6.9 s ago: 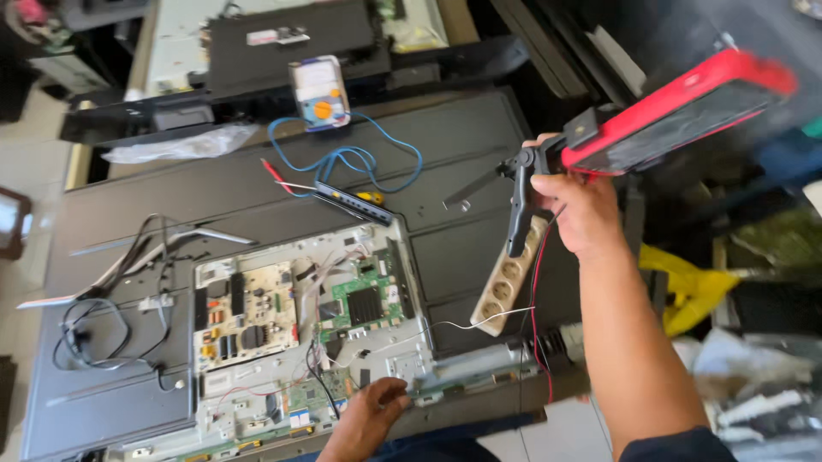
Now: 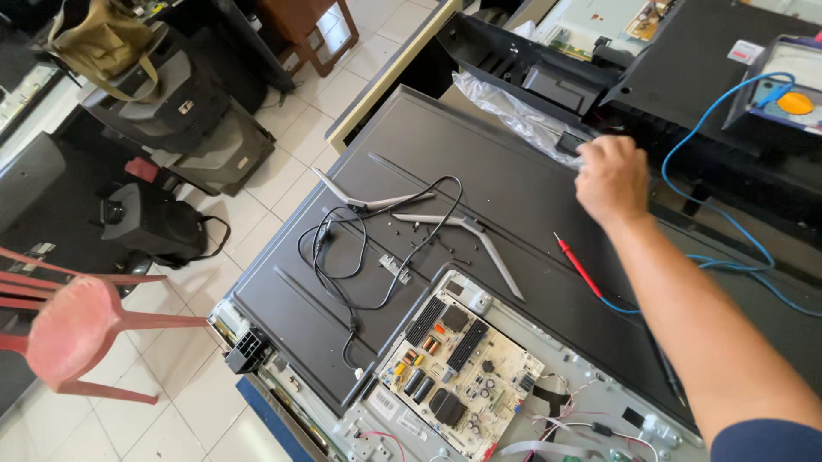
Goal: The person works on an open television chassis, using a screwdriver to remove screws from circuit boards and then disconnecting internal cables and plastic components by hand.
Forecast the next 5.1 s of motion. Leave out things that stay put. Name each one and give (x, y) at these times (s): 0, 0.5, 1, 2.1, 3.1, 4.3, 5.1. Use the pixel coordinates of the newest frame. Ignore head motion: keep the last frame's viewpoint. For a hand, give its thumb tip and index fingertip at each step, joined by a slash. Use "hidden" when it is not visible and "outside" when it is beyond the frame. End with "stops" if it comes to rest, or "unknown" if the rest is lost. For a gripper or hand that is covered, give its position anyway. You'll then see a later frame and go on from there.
silver V-shaped TV stand leg: (475, 230) (480, 209) (587, 120) (483, 116) stops
silver V-shaped TV stand leg: (358, 205) (358, 205) (358, 205) (365, 106) (556, 128) (563, 136) hidden
clear plastic bag: (514, 115) (514, 115) (514, 115) (514, 115) (514, 115) (514, 115) (551, 102)
black power cord: (353, 257) (353, 257) (353, 257) (369, 253) (345, 232) hidden (356, 322)
black plastic port cover strip: (578, 145) (619, 156) (619, 156) hidden hidden hidden hidden
right hand: (586, 168)/(581, 152) (493, 240)/(509, 229) (603, 158)/(626, 156) (383, 131)/(378, 120) (474, 253)/(479, 240) (554, 155)/(549, 152) (592, 101)/(591, 102)

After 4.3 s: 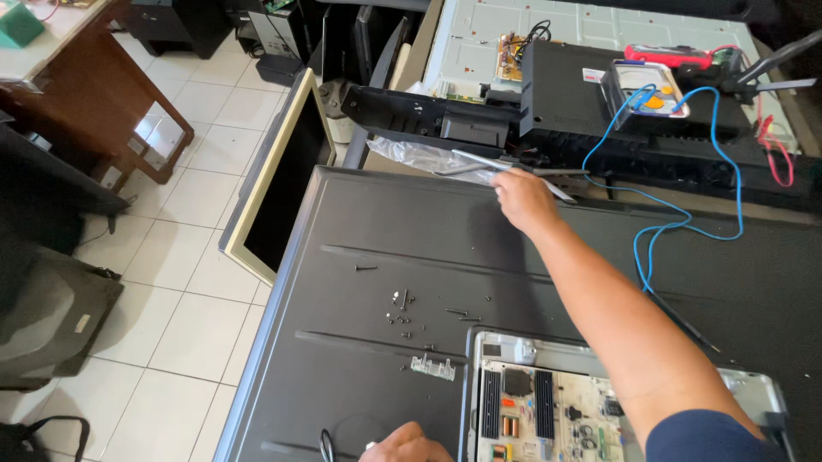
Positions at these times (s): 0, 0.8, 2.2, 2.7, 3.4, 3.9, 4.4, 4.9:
silver V-shaped TV stand leg: (516, 171) hidden (525, 152) stops
clear plastic bag: (430, 159) (480, 147) (112, 314) (264, 332) (292, 331) (261, 290) (265, 314) (311, 305)
bunch of small screws: (403, 312) (403, 312) (403, 312) (403, 312) (403, 312) (403, 312) (403, 312) (324, 318)
right hand: (508, 190)/(498, 188) (523, 136)/(522, 137) (479, 291)/(474, 277) (479, 311)/(483, 308) (473, 309)/(475, 308) (458, 311)/(453, 304) (451, 307)/(450, 298) (305, 340)/(301, 337)

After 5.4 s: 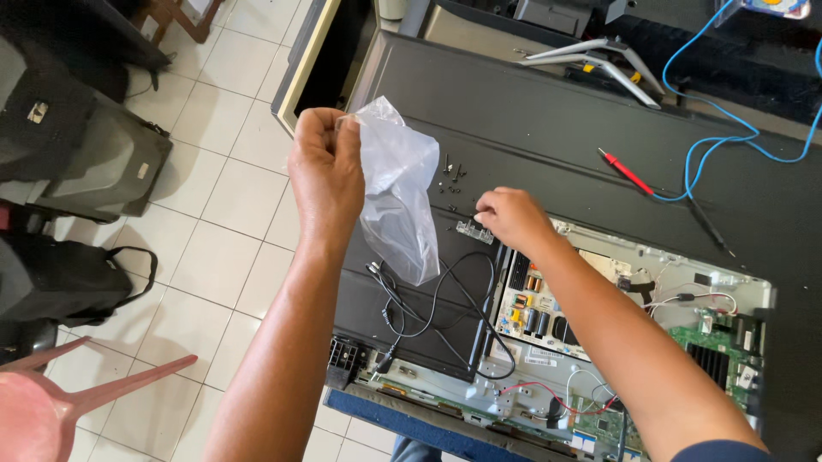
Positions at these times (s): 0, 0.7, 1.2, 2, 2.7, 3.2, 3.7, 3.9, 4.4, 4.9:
clear plastic bag: (396, 190) (387, 191) (393, 187) (411, 186) (427, 177) (368, 213) (396, 203) (401, 182) (372, 181) (366, 186)
small silver bracket: (474, 231) (474, 231) (474, 231) (474, 231) (474, 231) (468, 238) (425, 199) (390, 182) (374, 173) (377, 170)
bunch of small screws: (451, 177) (451, 177) (451, 177) (480, 190) (459, 153) hidden hidden hidden hidden hidden
left hand: (342, 120)/(343, 118) (364, 141)/(359, 146) (355, 126)/(352, 136) (391, 113)/(387, 123) (404, 99)/(396, 109) (356, 140)/(342, 151) (369, 125)/(370, 123) (370, 106)/(372, 115) (331, 88)/(332, 106) (331, 103)/(336, 108)
right hand: (483, 215)/(481, 212) (459, 216)/(462, 211) (467, 148)/(475, 151) (486, 184)/(486, 178) (460, 179)/(451, 162) (468, 247)/(471, 232) (441, 197)/(447, 177) (409, 194)/(415, 163) (450, 229)/(455, 228) (483, 197)/(485, 191)

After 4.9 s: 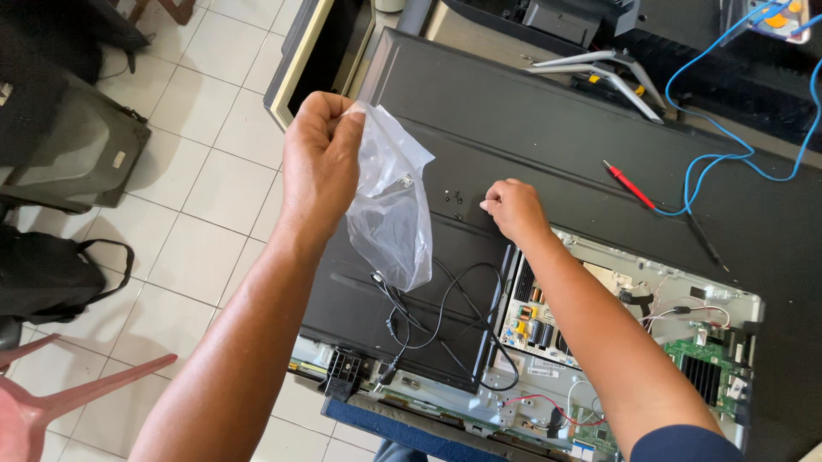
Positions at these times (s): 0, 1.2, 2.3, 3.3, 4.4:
clear plastic bag: (389, 199) (395, 205) (413, 205) (415, 208) (410, 197)
left hand: (358, 112)/(362, 116) (373, 129)/(377, 130) (409, 130)/(413, 131) (420, 125)/(420, 126) (393, 113)/(394, 119)
right hand: (488, 206)/(490, 200) (445, 198)/(457, 190) (462, 230)/(465, 225) (477, 227)/(476, 224) (469, 232)/(470, 227)

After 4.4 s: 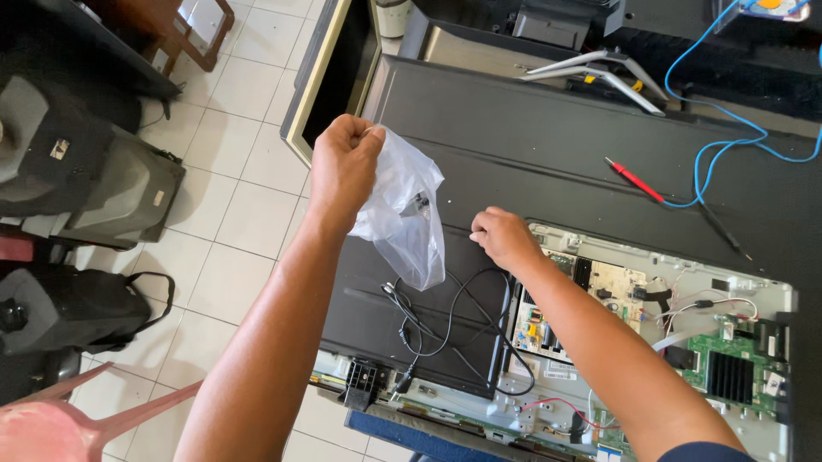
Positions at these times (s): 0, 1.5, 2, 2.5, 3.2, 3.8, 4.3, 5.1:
clear plastic bag: (405, 208) (466, 154) outside (669, 28) (669, 28) (669, 28) (669, 28) hidden
black power cord: (447, 330) (447, 330) (447, 330) (447, 330) (462, 335) (461, 455) outside outside
left hand: (378, 132)/(380, 138) (490, 190)/(491, 177) unknown
right hand: (473, 238)/(474, 233) (462, 145)/(467, 94) outside (711, 113)/(749, 68) outside/(726, 455) outside outside outside

